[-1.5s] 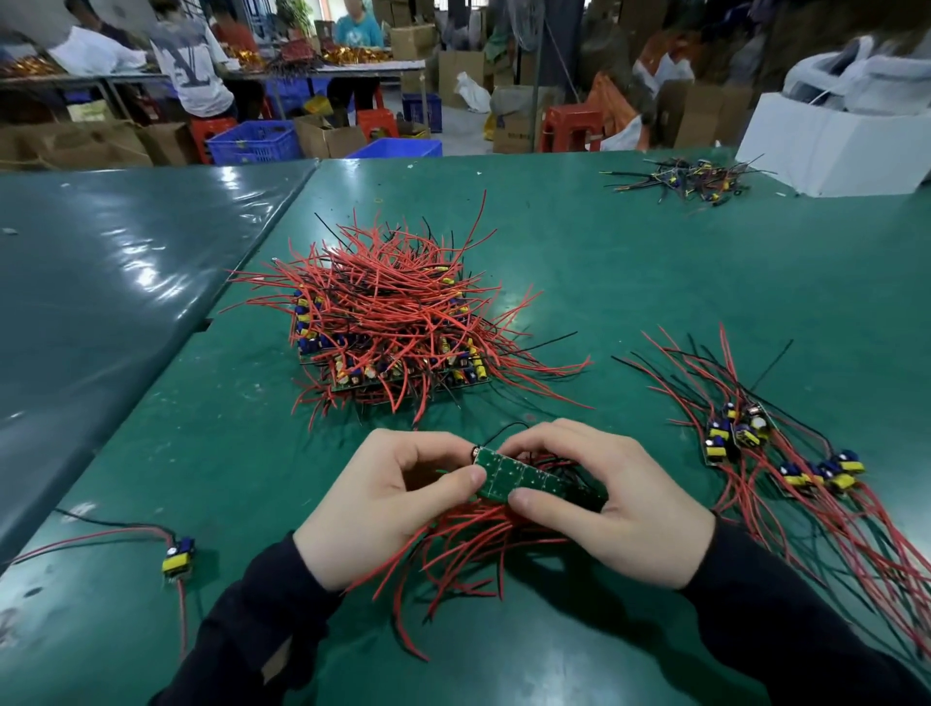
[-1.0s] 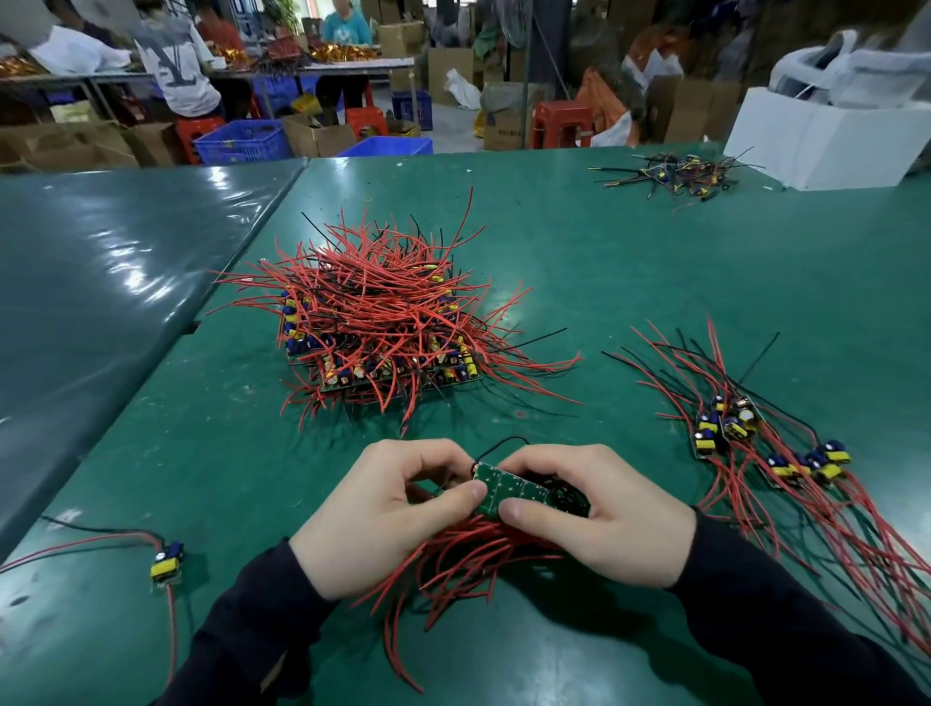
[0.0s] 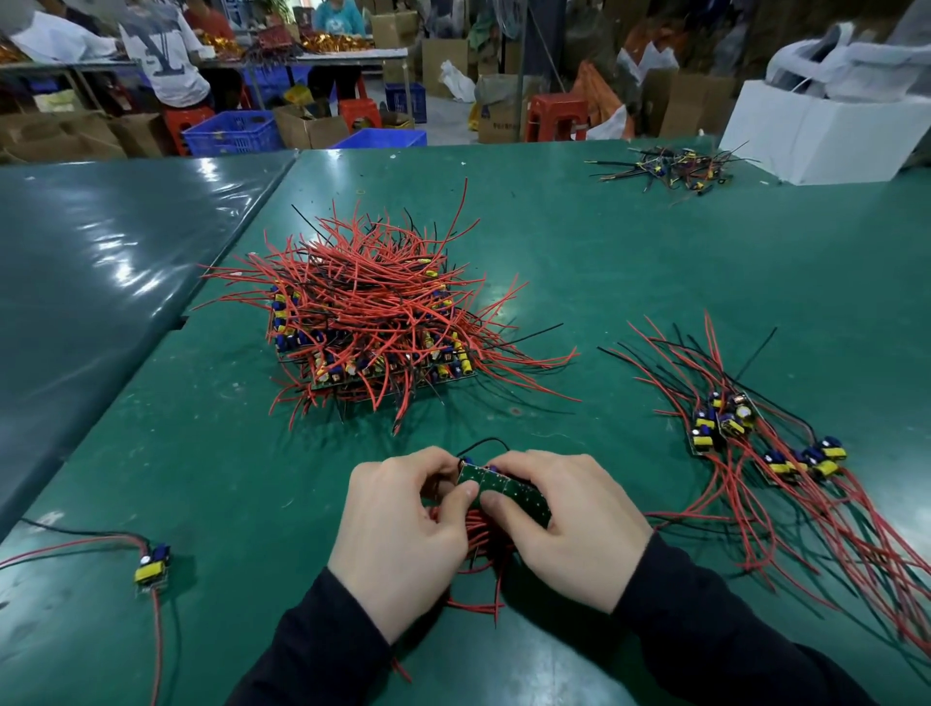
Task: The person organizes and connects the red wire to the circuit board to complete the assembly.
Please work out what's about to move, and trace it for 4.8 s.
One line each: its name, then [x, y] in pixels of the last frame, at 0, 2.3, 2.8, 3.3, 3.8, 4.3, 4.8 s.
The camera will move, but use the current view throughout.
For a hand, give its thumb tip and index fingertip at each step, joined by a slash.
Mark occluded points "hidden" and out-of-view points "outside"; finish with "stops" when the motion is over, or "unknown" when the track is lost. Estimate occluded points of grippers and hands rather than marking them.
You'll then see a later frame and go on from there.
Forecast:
green circuit board strip with red wires: [505, 491] [490, 457] stops
small yellow and blue circuit module with wires: hidden [549, 403] [513, 488] [475, 442] [473, 495] [476, 501] [482, 516]
left hand: [469, 480]/[470, 491] [511, 382]/[529, 347] [494, 473]/[523, 478] [439, 432]/[439, 452] [474, 465]/[478, 451] [431, 426]/[448, 400] [433, 425]/[432, 418]
right hand: [478, 488]/[477, 483] [528, 395]/[529, 374] [568, 463]/[547, 430] [462, 455]/[489, 488] [463, 504]/[497, 519] [467, 509]/[494, 537] [471, 518]/[490, 556]

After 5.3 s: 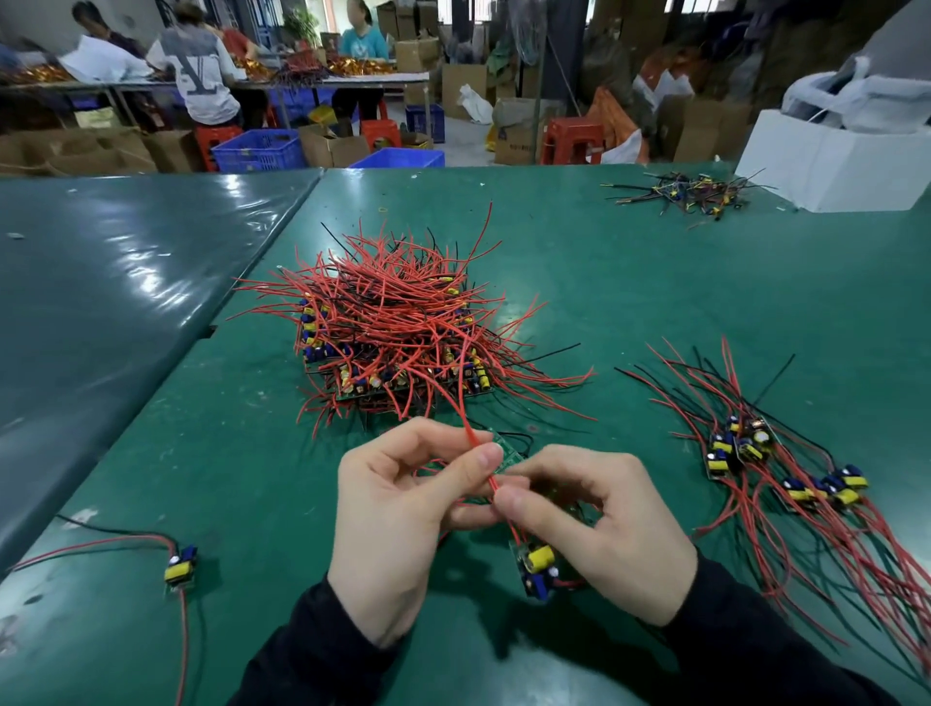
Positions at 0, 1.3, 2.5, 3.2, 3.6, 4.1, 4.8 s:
small yellow and blue circuit module with wires: [540, 568] [528, 586] [528, 606] [531, 601] [528, 618] [532, 570] [532, 611]
left hand: [504, 462]/[495, 452] [446, 422]/[443, 436] [420, 410]/[412, 419] [420, 396]/[412, 402] [429, 408]/[424, 426] [501, 485]/[485, 432] [421, 420]/[427, 408]
right hand: [500, 491]/[500, 509] [476, 532]/[501, 588] [468, 553]/[499, 611] [474, 542]/[502, 605] [467, 563]/[494, 624] [484, 514]/[492, 570] [468, 556]/[484, 619]

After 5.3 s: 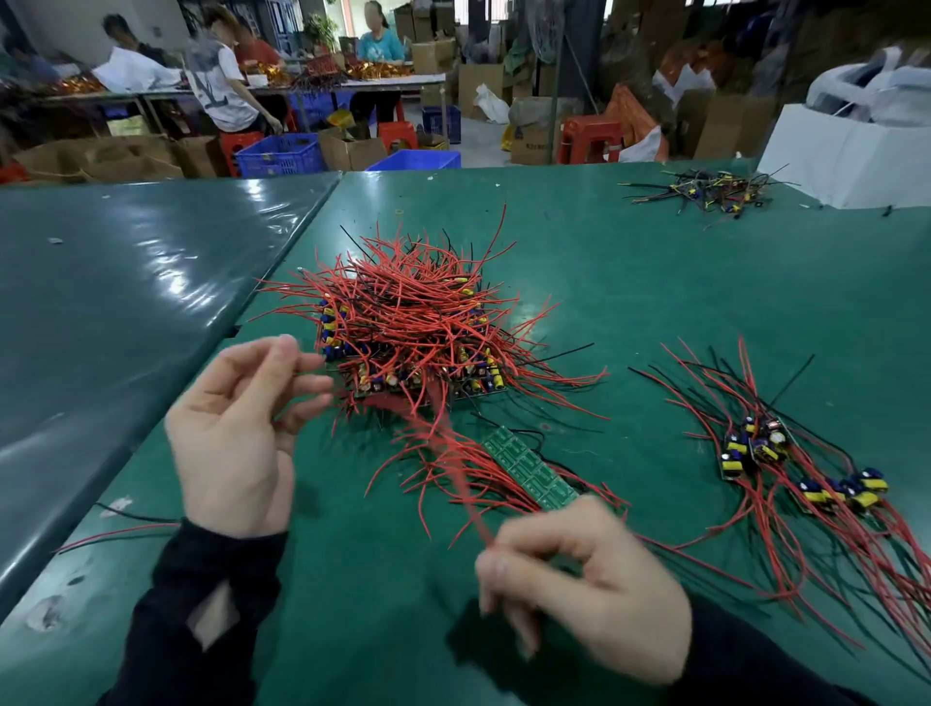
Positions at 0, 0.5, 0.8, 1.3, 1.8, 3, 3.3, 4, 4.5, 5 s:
small yellow and blue circuit module with wires: [527, 597] [547, 581] [540, 592] [550, 500] [546, 511] [530, 476] [526, 487] [522, 509] [544, 487] [549, 517]
left hand: [286, 340]/[294, 348] [428, 387]/[470, 391] [430, 389]/[454, 422] [378, 377]/[395, 433] [570, 525]/[532, 470] [517, 437]/[522, 434] [514, 440]/[523, 440] [511, 434]/[525, 441] [531, 438]/[535, 448] [527, 451]/[534, 449]
right hand: [474, 553]/[495, 610] [487, 535]/[499, 590] [482, 550]/[511, 604] [505, 547]/[491, 470] [534, 536]/[527, 466] [511, 494]/[520, 497] [515, 504]/[518, 511] [517, 484]/[522, 519] [519, 489]/[509, 500] [517, 484]/[522, 529]

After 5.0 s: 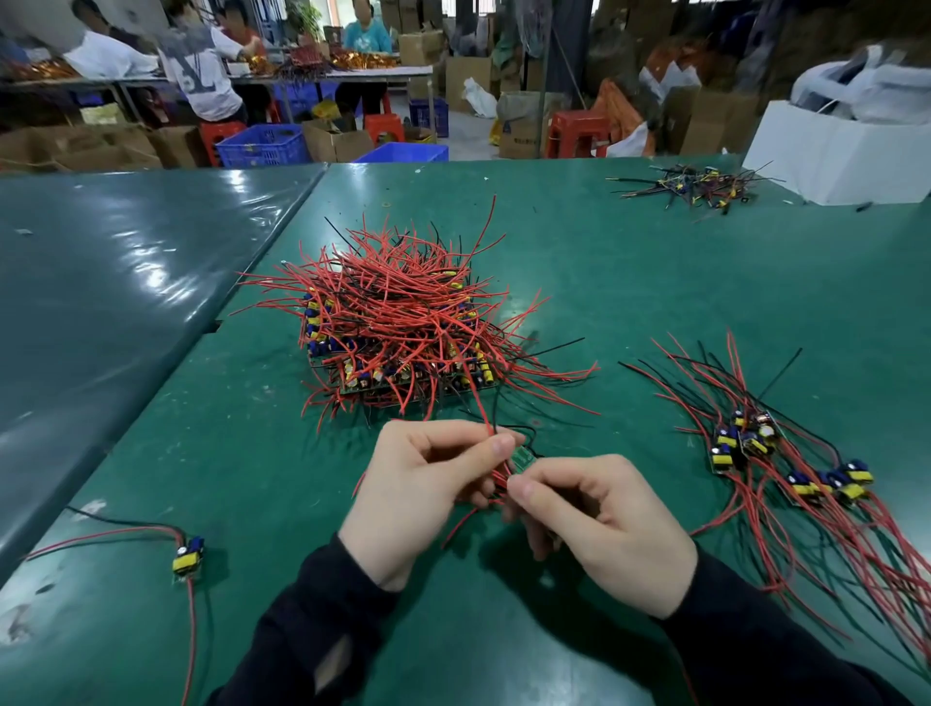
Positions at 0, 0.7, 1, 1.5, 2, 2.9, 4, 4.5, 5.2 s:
small yellow and blue circuit module with wires: [541, 517] [544, 535] [543, 538] [559, 547] [555, 549] [555, 554] [538, 557] [552, 533] [551, 524]
left hand: [519, 449]/[526, 447] [472, 420]/[482, 425] [468, 417]/[480, 406] [440, 394]/[455, 389] [446, 405]/[456, 385] [431, 386]/[436, 388] [412, 383]/[418, 402] [379, 353]/[417, 346] [533, 457]/[544, 477]
right hand: [508, 483]/[513, 529] [498, 496]/[514, 545] [498, 498]/[515, 550] [506, 498]/[523, 554] [506, 503]/[522, 560] [501, 514]/[521, 571] [485, 546]/[494, 578] [505, 499]/[500, 528] [518, 481]/[514, 516]

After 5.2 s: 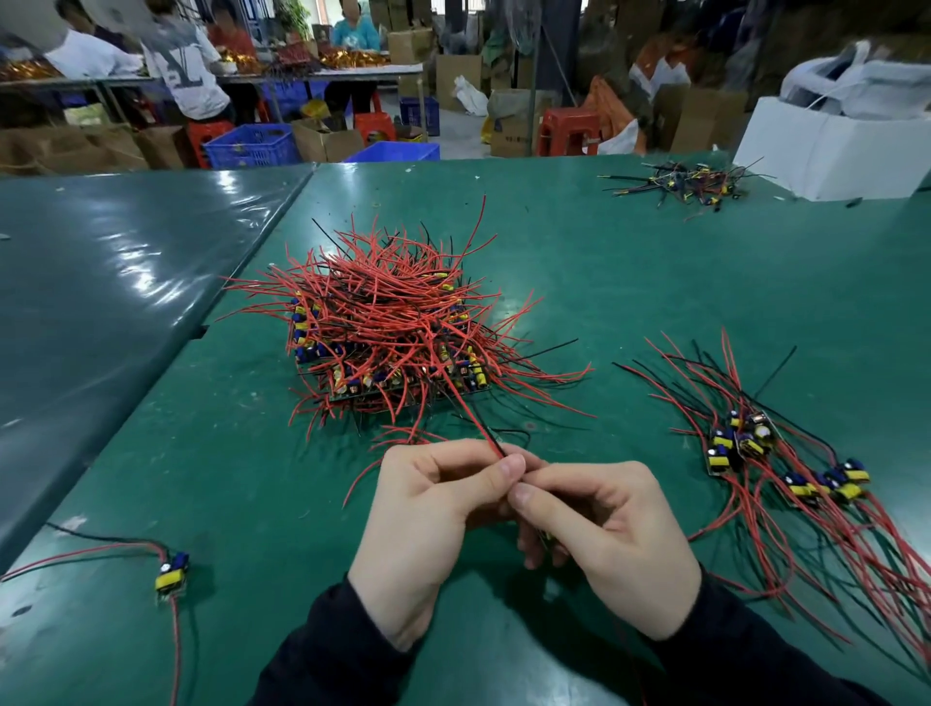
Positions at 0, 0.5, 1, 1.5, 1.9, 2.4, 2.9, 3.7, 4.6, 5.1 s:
green circuit board strip with red wires: [522, 481] [522, 481] [522, 481] [522, 481] [522, 481] [507, 479] [562, 521] [575, 525] hidden hidden
small yellow and blue circuit module with wires: [547, 533] [533, 579] [518, 578] [737, 434] [776, 419] stops
left hand: [528, 465]/[538, 485] [435, 401]/[457, 419] [391, 378]/[407, 414] [406, 372]/[427, 399] [354, 370]/[397, 396] [322, 363]/[376, 403] [297, 362]/[337, 381] [496, 455]/[490, 469] unknown
right hand: [513, 490]/[508, 526] [488, 528]/[495, 571] [466, 547]/[467, 580] [691, 393]/[697, 406] [753, 379]/[787, 343] [477, 473]/[504, 416] [536, 465]/[505, 485] [528, 468]/[500, 467] unknown

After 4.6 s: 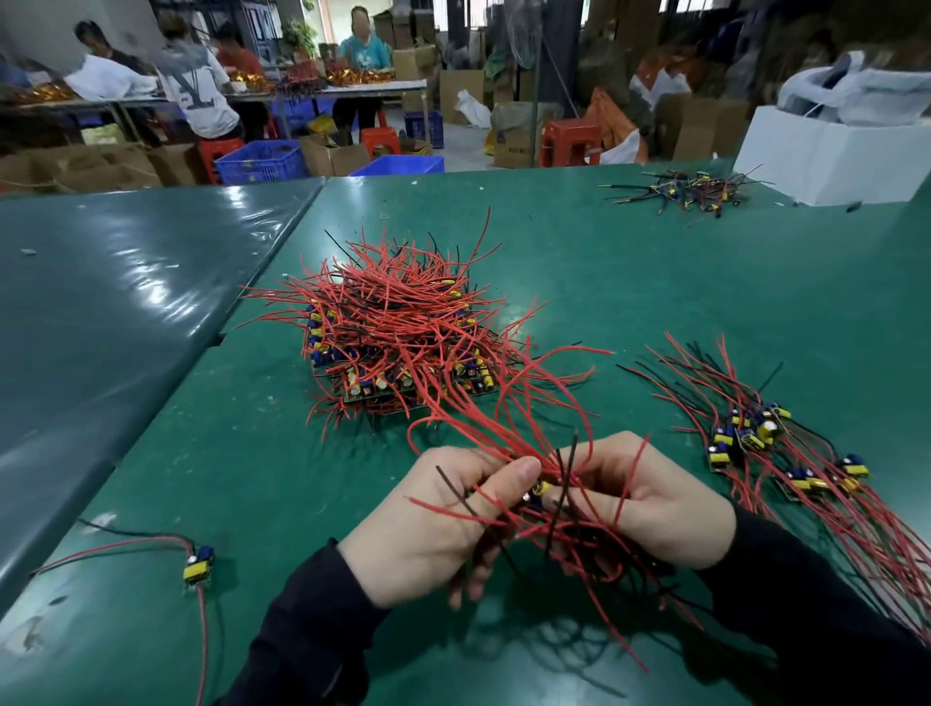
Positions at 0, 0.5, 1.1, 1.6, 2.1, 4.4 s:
green circuit board strip with red wires: hidden hidden [569, 484] [556, 486] [547, 487] [614, 471]

